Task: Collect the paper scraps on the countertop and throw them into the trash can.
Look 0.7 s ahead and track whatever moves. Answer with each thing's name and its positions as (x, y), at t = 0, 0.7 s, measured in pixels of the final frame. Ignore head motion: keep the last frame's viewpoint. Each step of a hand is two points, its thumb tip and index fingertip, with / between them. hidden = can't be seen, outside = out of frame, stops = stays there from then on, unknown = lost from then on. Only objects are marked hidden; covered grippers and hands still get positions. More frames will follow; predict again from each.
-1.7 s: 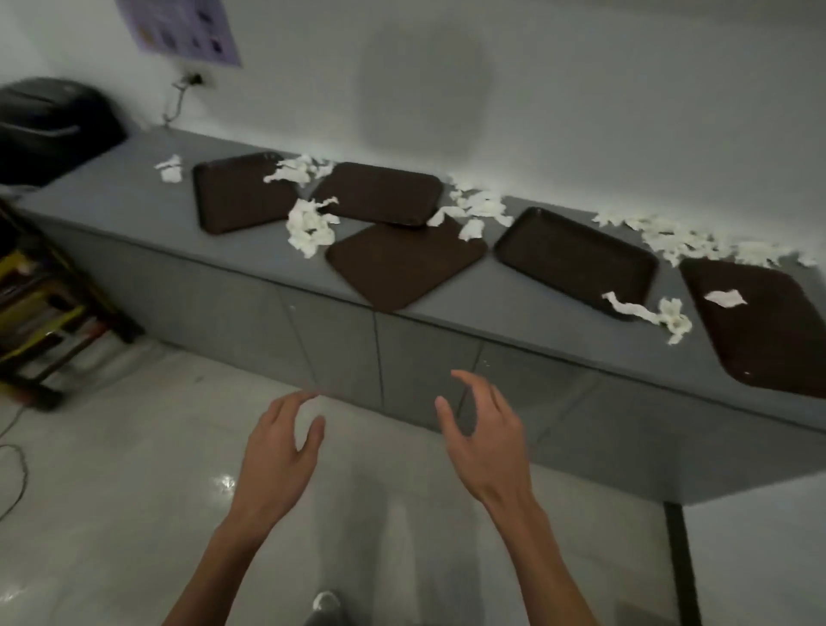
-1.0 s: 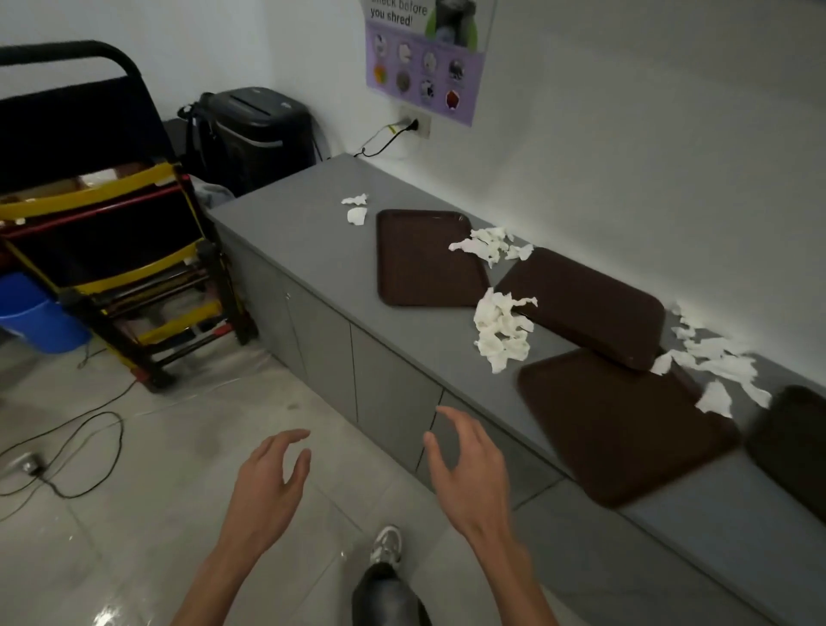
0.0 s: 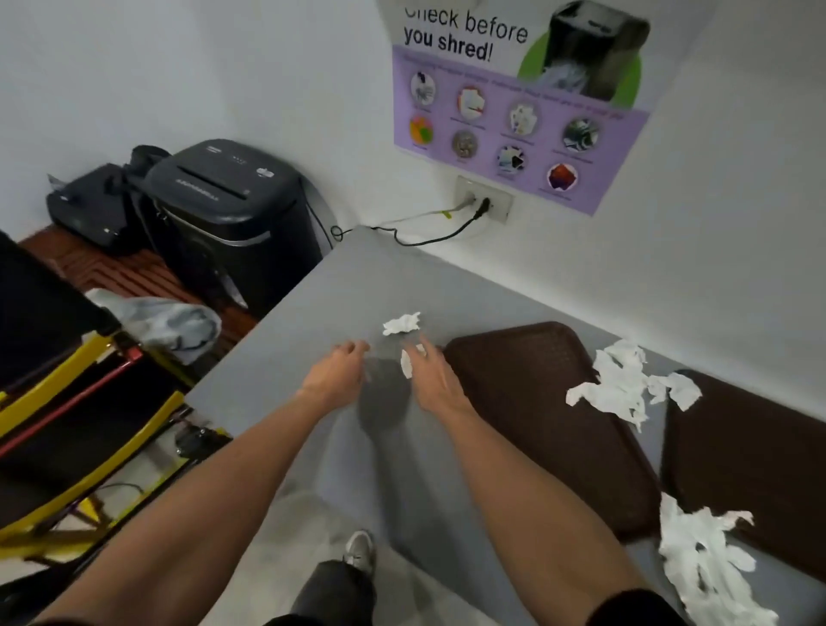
small white paper scrap: (408, 363) (444, 393)
left hand: (359, 372)/(364, 350) (410, 362)/(415, 356)
right hand: (421, 376)/(404, 343) (450, 396)/(442, 384)

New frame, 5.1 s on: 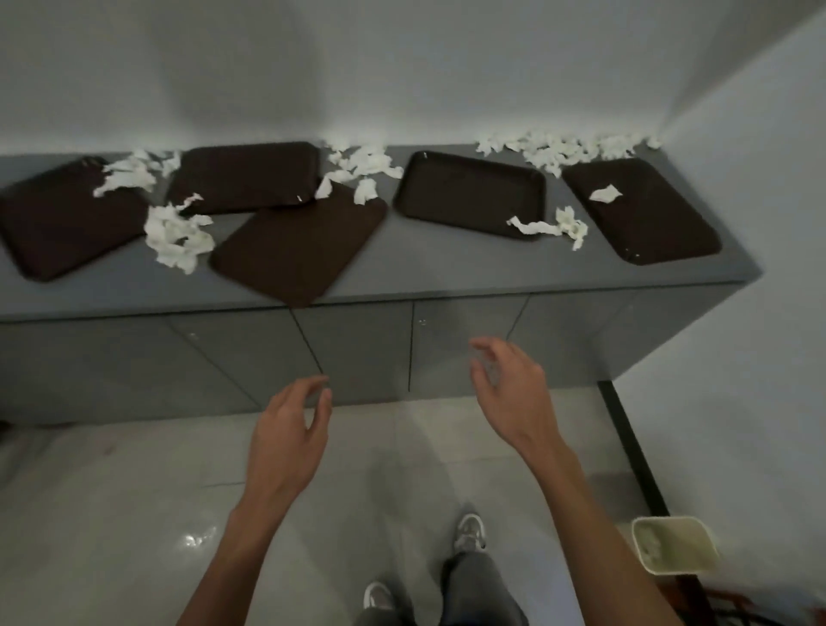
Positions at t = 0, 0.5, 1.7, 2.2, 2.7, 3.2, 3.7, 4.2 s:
large bunch of white paper scraps: (174, 239) (174, 239) (95, 203) outside (27, 129) (148, 167) (358, 264) (610, 355)
crumpled white paper strip: (185, 219) (185, 219) (157, 225) (156, 224) (154, 192) (247, 214) (429, 335) (572, 426)
left hand: (326, 395)/(325, 382) (164, 337)/(167, 330) (44, 178)/(40, 162) outside outside (126, 141)/(119, 133) (379, 222)/(362, 232) (651, 331)/(637, 331)
right hand: (476, 364)/(472, 345) (274, 297)/(266, 288) (141, 218)/(130, 199) (127, 227)/(129, 204) (134, 157)/(131, 161) (232, 184)/(219, 170) (436, 293)/(439, 296) (588, 382)/(588, 379)

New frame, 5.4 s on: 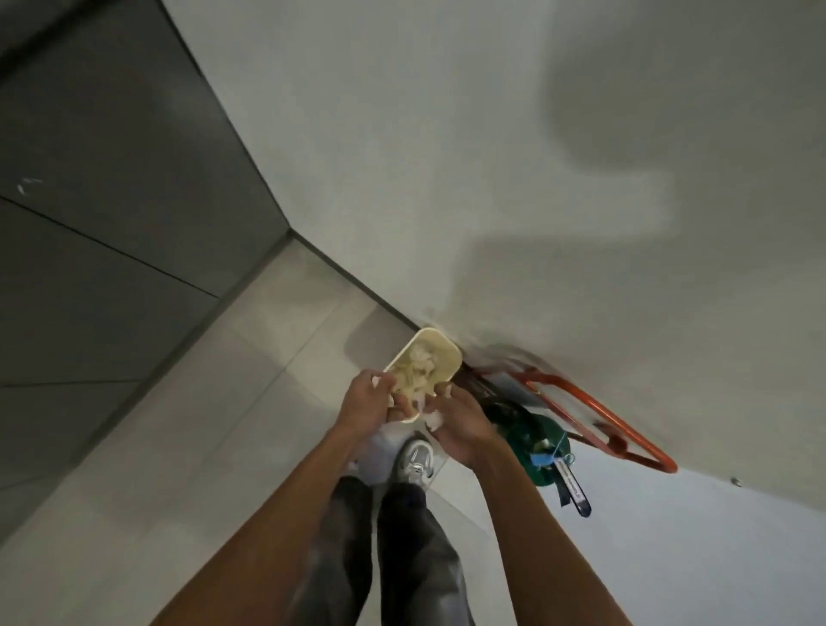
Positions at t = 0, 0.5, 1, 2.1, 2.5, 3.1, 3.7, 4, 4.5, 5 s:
crumpled white paper strip: (432, 416) (424, 377) hidden hidden hidden hidden hidden hidden hidden hidden
left hand: (390, 381)/(392, 388) (406, 375)/(405, 376) (408, 385)/(407, 383) outside/(214, 611) unknown
right hand: (418, 415)/(418, 403) (416, 358)/(415, 368) (414, 365)/(418, 358) (321, 560)/(300, 539) unknown

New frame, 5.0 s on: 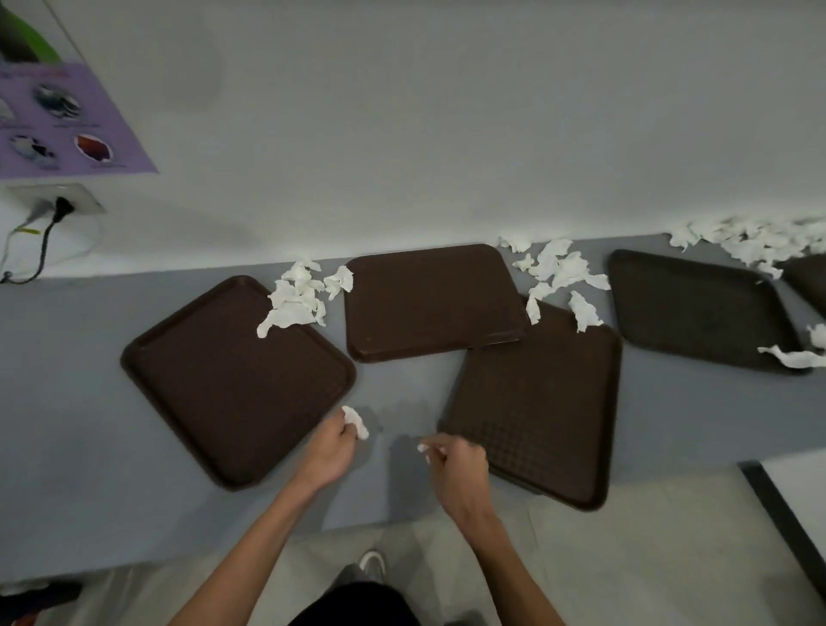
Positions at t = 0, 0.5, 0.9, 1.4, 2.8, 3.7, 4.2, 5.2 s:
curled white paper scrap: (355, 421) (616, 502) outside hidden hidden hidden hidden hidden
small crumpled white paper scrap: (423, 448) (705, 509) outside outside hidden hidden hidden hidden
left hand: (353, 431)/(362, 439) (633, 465)/(633, 486) outside outside outside outside outside (311, 395)/(309, 383)
right hand: (433, 453)/(422, 448) (723, 516)/(720, 510) outside outside outside outside outside (388, 391)/(384, 369)

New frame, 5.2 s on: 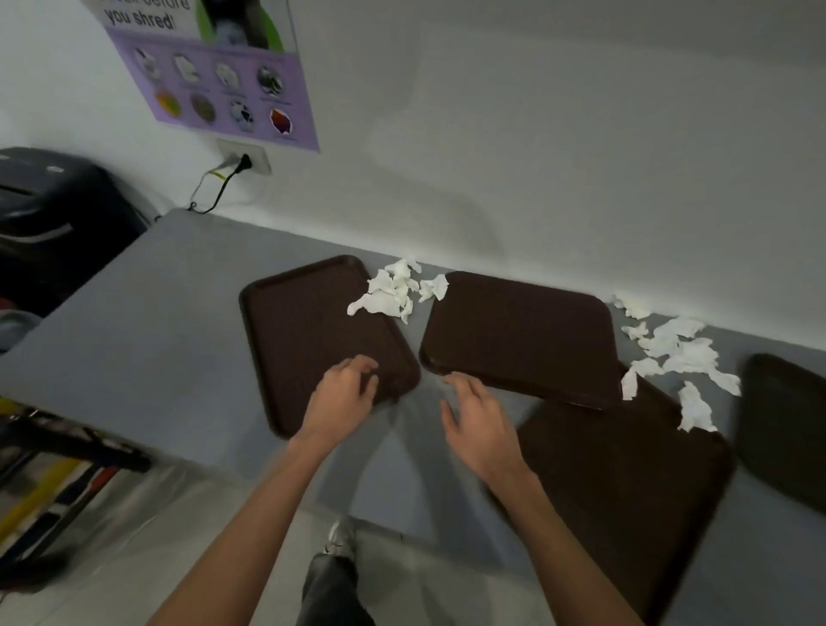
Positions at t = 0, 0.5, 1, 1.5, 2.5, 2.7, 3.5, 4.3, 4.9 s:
torn white paper scrap: (377, 305) (378, 298) (358, 327) (353, 303) (344, 297) (394, 317) outside outside outside
crumpled white paper scrap: (394, 285) (394, 285) (394, 285) (394, 285) (436, 284) (477, 329) outside outside outside
left hand: (372, 380)/(374, 369) (379, 319)/(381, 300) (358, 337)/(348, 321) (349, 308)/(357, 300) (343, 299)/(347, 282) (391, 319)/(397, 302) outside outside outside
right hand: (443, 406)/(447, 383) (403, 351)/(405, 339) (365, 335)/(363, 325) (352, 312)/(366, 302) (428, 286)/(428, 262) (464, 332)/(472, 314) outside outside outside

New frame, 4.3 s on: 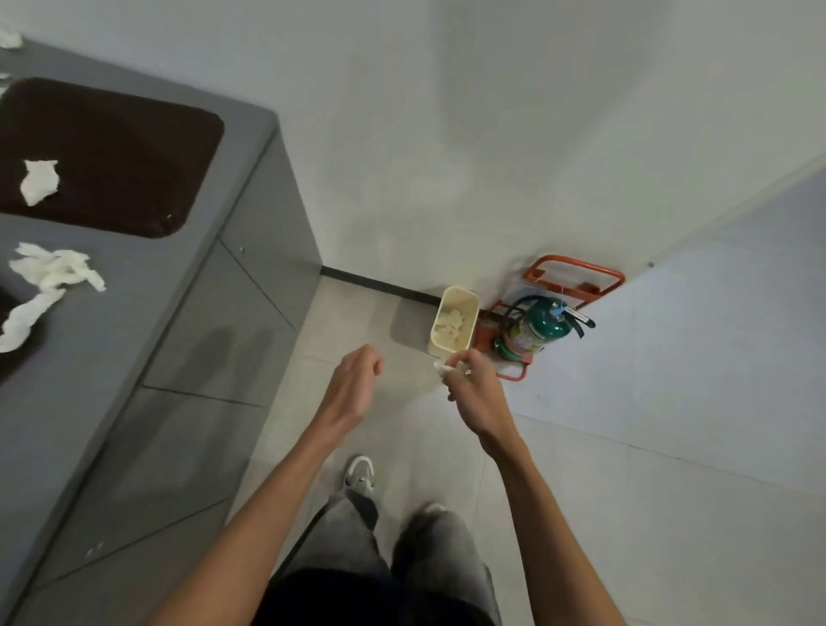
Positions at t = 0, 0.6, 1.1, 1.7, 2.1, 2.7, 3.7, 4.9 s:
torn white paper scrap: (329, 430) (461, 300) hidden hidden hidden hidden hidden hidden
crumpled white paper scrap: (448, 369) (493, 298) hidden hidden hidden hidden hidden hidden
left hand: (374, 355)/(373, 374) (466, 301)/(461, 301) (452, 320)/(453, 320) (436, 305)/(424, 289) (398, 346)/(356, 333) outside unknown
right hand: (443, 367)/(446, 370) (489, 299)/(493, 298) (465, 307)/(457, 301) (454, 285)/(453, 272) (443, 313)/(430, 281) outside unknown

